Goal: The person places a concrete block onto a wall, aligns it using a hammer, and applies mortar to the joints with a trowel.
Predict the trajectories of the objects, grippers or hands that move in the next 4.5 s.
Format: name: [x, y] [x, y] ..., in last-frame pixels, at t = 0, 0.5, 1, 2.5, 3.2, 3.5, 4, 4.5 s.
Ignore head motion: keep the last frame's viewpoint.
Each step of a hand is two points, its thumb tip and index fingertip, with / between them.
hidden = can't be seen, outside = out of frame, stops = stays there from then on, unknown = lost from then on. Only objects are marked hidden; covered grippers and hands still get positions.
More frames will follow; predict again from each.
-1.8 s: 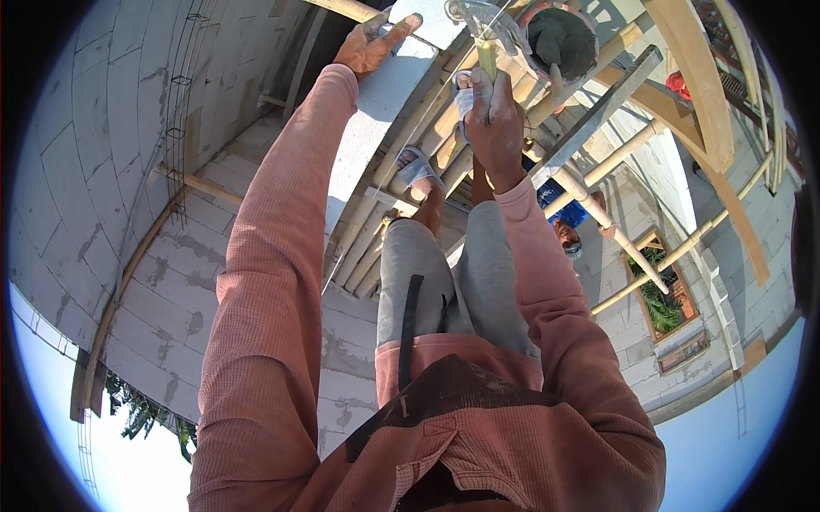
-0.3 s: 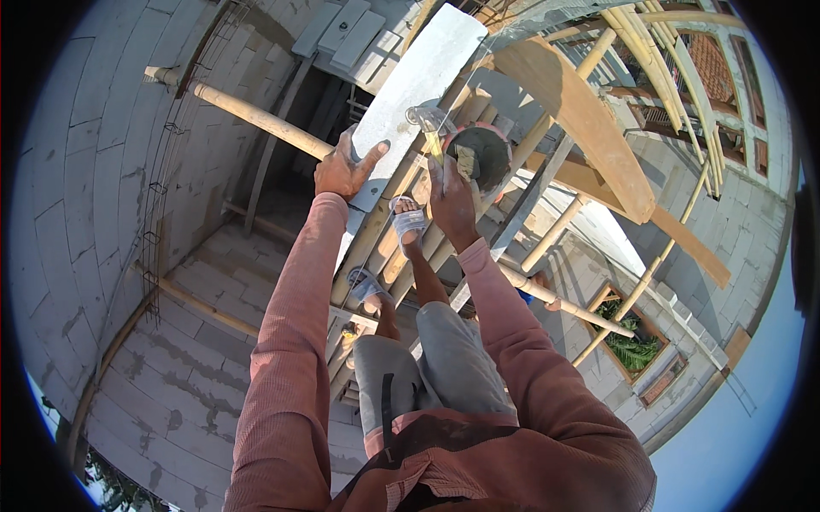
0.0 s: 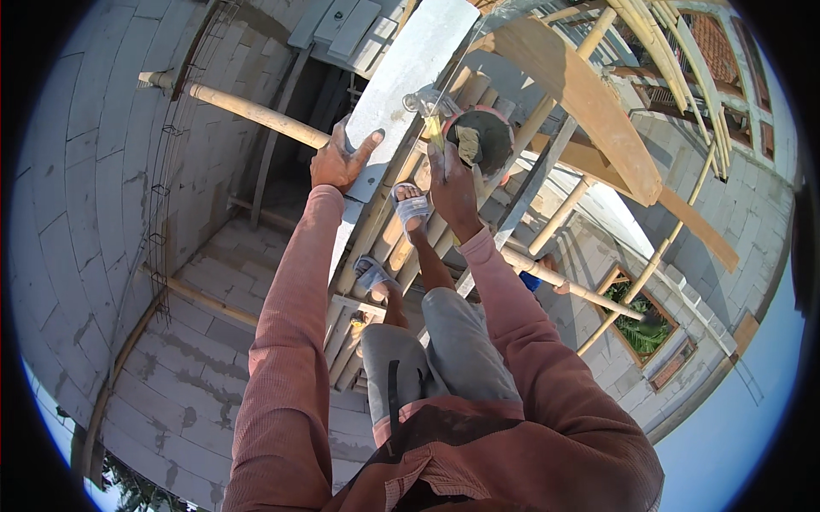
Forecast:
claw hammer with yellow handle: [433, 128] [449, 164] [436, 130] [593, 255] [270, 148] [276, 147] [304, 163] [266, 140]
white concrete block: [404, 92] [387, 106] [374, 111] [416, 92] stops
left hand: [386, 137]/[349, 122] [383, 134]/[346, 118] [371, 137]/[342, 123] [260, 409]/[276, 405] [320, 256]/[337, 237] [322, 261]/[341, 240] stops
right hand: [435, 155]/[440, 150] [465, 138]/[451, 140] [454, 101]/[438, 103] [613, 288]/[619, 301] [277, 146]/[300, 127] [272, 145]/[290, 127] [313, 161]/[332, 147] [284, 145]/[299, 133]

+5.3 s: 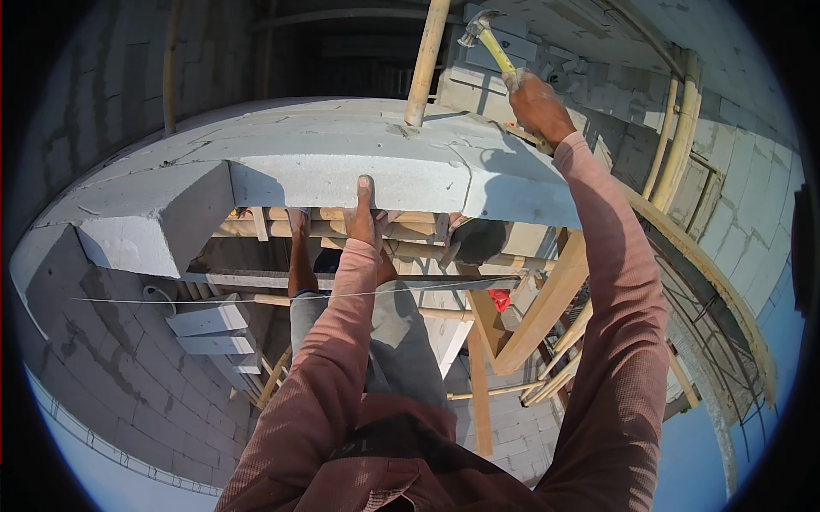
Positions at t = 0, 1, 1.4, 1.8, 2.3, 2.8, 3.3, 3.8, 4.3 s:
claw hammer with yellow handle: [504, 61] [649, 316] [466, 328] [463, 254] [454, 234] [450, 230] [407, 252] [488, 246] [491, 235]
white concrete block: [519, 189] [519, 189] [519, 189] [468, 169] [467, 175] [470, 173] [499, 160] [509, 173] [513, 181]
left hand: [361, 182]/[369, 185] [356, 363]/[355, 343] [482, 131]/[473, 92] [493, 203]/[474, 166] [495, 202]/[479, 183] [490, 187]/[475, 165] [481, 154]/[466, 127] [518, 188]/[505, 153] [514, 192]/[502, 158]
right hand: [502, 84]/[513, 92] [615, 348]/[613, 323] [445, 338]/[432, 329] [436, 260]/[426, 254] [426, 243]/[425, 243] [418, 242]/[416, 241] [392, 254]/[377, 250] [462, 252]/[451, 248] [451, 243]/[461, 244]

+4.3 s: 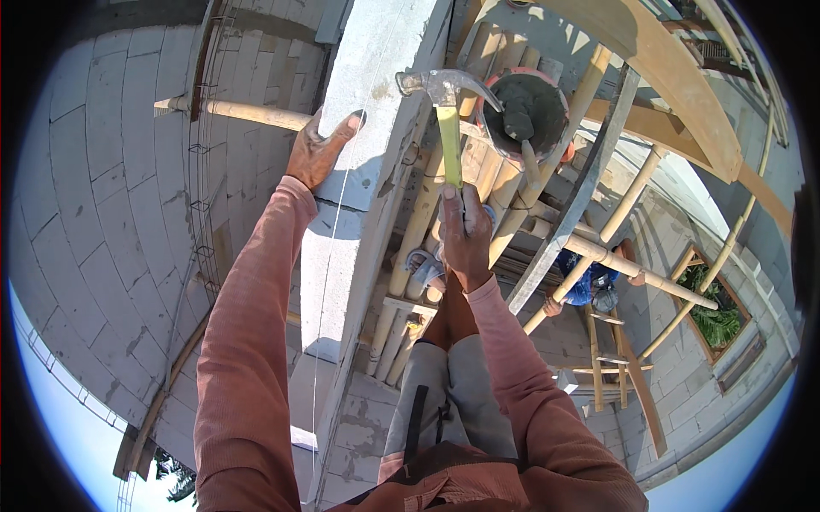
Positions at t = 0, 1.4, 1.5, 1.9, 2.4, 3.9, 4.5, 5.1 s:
claw hammer with yellow handle: [450, 143] [491, 187] stops
wooden-handled trowel: [521, 132] [523, 132] [520, 127] [549, 154] [344, 247] [398, 210] [364, 250] [382, 273]
white concrete block: [379, 96] [356, 150] stops
left hand: [363, 119]/[349, 111] [341, 114]/[318, 117] [344, 113]/[323, 117] [331, 113]/[320, 107] [265, 208]/[294, 196] [280, 235]/[294, 226] [283, 233]/[301, 228] [286, 232]/[298, 224]
right hand: [445, 205]/[453, 191] [525, 150]/[540, 149] [528, 147]/[538, 145] [545, 203]/[551, 193] [395, 279]/[393, 256] [399, 223]/[403, 244] [375, 280]/[380, 279] [390, 248]/[379, 280]

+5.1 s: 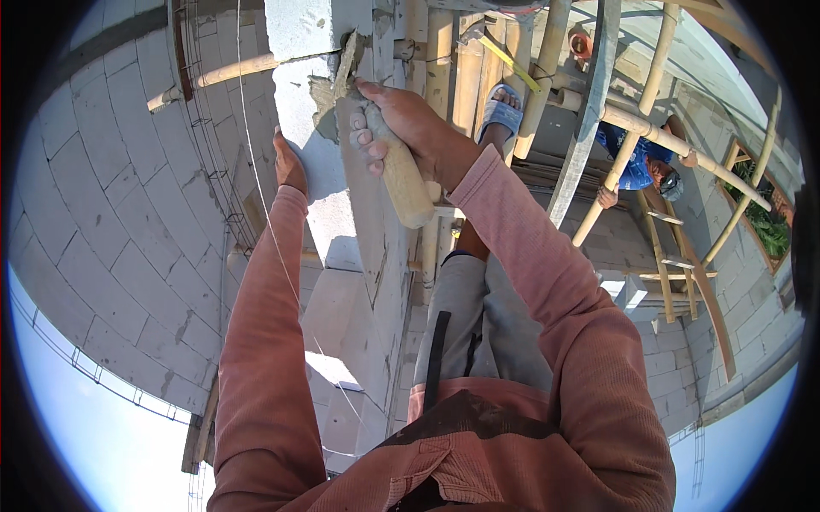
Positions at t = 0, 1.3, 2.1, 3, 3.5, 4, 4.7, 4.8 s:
wooden-handled trowel: [359, 102] [378, 82] [364, 138] [354, 52] [345, 68] [366, 136] outside outside
left hand: [274, 130]/[293, 128] [272, 139]/[288, 133] [302, 125]/[298, 117] [283, 119]/[299, 114] [285, 122]/[299, 118] [274, 126]/[290, 116] [269, 162]/[278, 155] [273, 160]/[282, 152]
right hand: [364, 77]/[360, 116] [386, 93]/[389, 123] [433, 166]/[419, 138] [395, 86]/[419, 76] [406, 96]/[424, 80] [412, 168]/[414, 153] outside outside

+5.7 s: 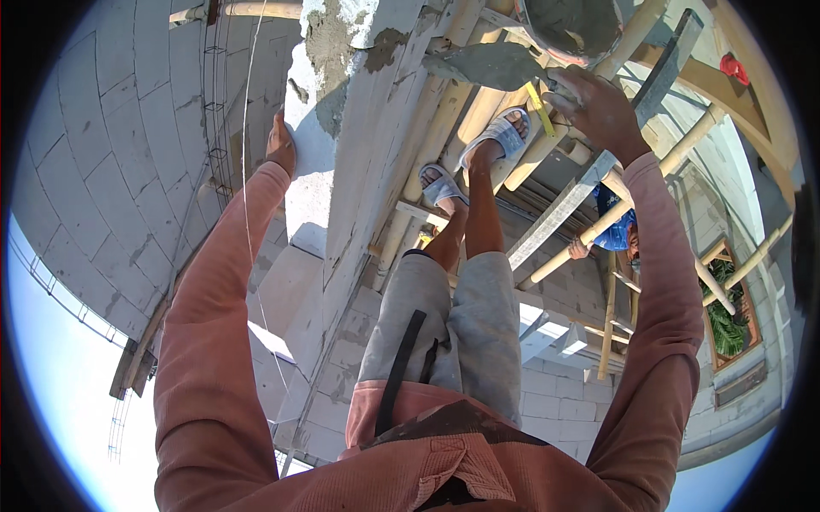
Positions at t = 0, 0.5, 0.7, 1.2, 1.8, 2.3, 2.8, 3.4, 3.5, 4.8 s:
wooden-handled trowel: [502, 68] [471, 87] [459, 95] [430, 116] [368, 129] [422, 58] [415, 82] outside outside [416, 62]
left hand: [279, 119]/[289, 109] [299, 109]/[300, 89] [307, 104]/[309, 84] [281, 117]/[286, 108] [259, 117]/[270, 106] [263, 117]/[270, 104] [258, 114]/[266, 103] [266, 119]/[278, 108] [267, 119]/[281, 107] [273, 112]/[289, 100]
right hand: [553, 98]/[554, 70] [461, 9]/outside outside [445, 140]/[423, 149] [370, 142]/[385, 174] [424, 67]/[422, 86] [419, 91]/[424, 115] [441, 3]/[439, 22] [434, 6]/[432, 26] [428, 89]/[432, 82]

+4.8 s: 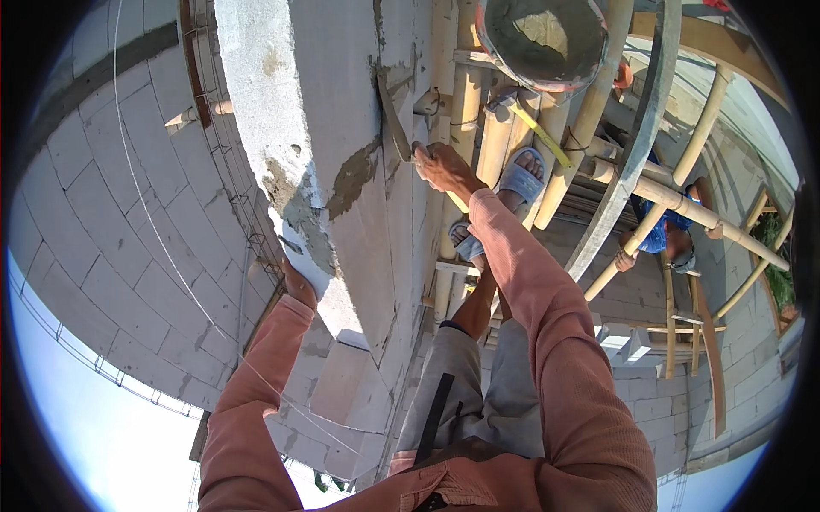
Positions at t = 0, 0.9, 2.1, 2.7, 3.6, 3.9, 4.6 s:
wooden-handled trowel: [402, 138] [386, 204] [606, 114] [560, 42] [407, 345] [366, 366] [376, 367]
left hand: [282, 239]/[294, 217] [314, 224]/[308, 204] [408, 437]/[413, 425] [422, 443]/[429, 433] [426, 436]/[431, 424] [434, 436]/[438, 424] [419, 435]/[426, 424]
right hand: [423, 164]/[425, 154] [388, 212]/[397, 245] [643, 184]/[652, 150] [591, 74]/[586, 65] [459, 380]/[450, 357] [407, 388]/[393, 373] [422, 378]/[404, 365]

